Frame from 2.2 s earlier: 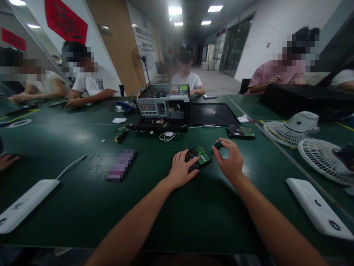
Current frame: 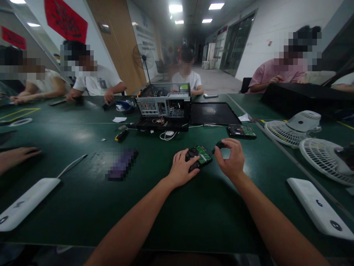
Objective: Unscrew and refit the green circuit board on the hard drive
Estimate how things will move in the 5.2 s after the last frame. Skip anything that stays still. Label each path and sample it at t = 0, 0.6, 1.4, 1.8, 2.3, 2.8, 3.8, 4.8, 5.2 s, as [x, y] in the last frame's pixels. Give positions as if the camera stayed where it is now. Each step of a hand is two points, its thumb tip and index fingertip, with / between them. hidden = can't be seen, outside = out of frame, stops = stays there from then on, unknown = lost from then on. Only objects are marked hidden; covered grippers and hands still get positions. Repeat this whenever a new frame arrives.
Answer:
left hand: [198, 170]/[200, 157] [157, 146]/[144, 141] [196, 168]/[195, 153] [198, 172]/[200, 156] stops

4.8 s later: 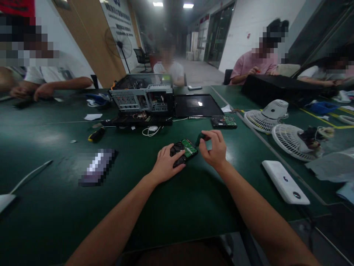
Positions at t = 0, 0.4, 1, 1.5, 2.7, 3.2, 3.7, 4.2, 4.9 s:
hard drive with green circuit board: [184, 152] [183, 152] [184, 152] hidden [177, 150] [183, 157] [183, 157] [188, 159] [188, 159]
screwdriver with dark green handle: [200, 139] [200, 137] [200, 138] [200, 138] [225, 137] [220, 142] [218, 141] [197, 148] [196, 148]
right hand: [202, 140]/[202, 132] [200, 140]/[203, 134] [199, 141]/[202, 133] [198, 141]/[205, 129] [224, 138]/[226, 138] [218, 144]/[221, 145] [215, 142]/[217, 143] [192, 149]/[192, 150] [192, 149]/[192, 151]

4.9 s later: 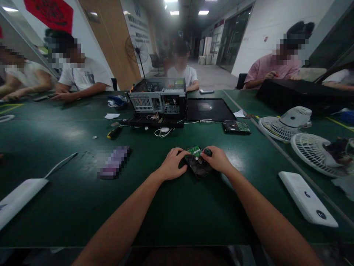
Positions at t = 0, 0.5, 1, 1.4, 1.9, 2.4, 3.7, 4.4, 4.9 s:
screwdriver with dark green handle: [207, 152] [209, 151] [223, 142] [217, 142] [215, 143] [215, 143] [209, 146] stops
left hand: [186, 165]/[191, 153] [186, 165]/[191, 153] [190, 168]/[192, 153] [191, 167]/[193, 153] [191, 167]/[193, 153] [191, 168]/[190, 149] [182, 153]/[184, 155] stops
right hand: [202, 153]/[202, 154] [203, 151]/[204, 152] [220, 136]/[221, 137] [211, 141]/[213, 140] [209, 142]/[210, 141] [209, 143]/[213, 133] [215, 138]/[209, 143] [216, 137]/[209, 140] [215, 138]/[207, 138]

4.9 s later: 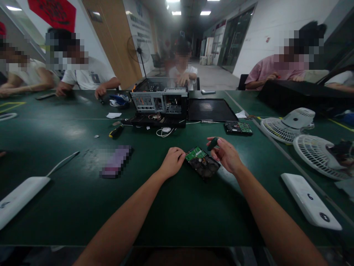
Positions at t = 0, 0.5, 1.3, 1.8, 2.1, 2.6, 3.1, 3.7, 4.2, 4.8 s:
right hand: [218, 139]/[210, 139] [218, 140]/[213, 138] [221, 138]/[212, 141] [220, 139]/[212, 141] [220, 141]/[215, 143] [221, 141]/[215, 143] [222, 138]/[212, 141] [219, 141]/[212, 143] [220, 143]/[214, 146] [219, 141]/[211, 143]

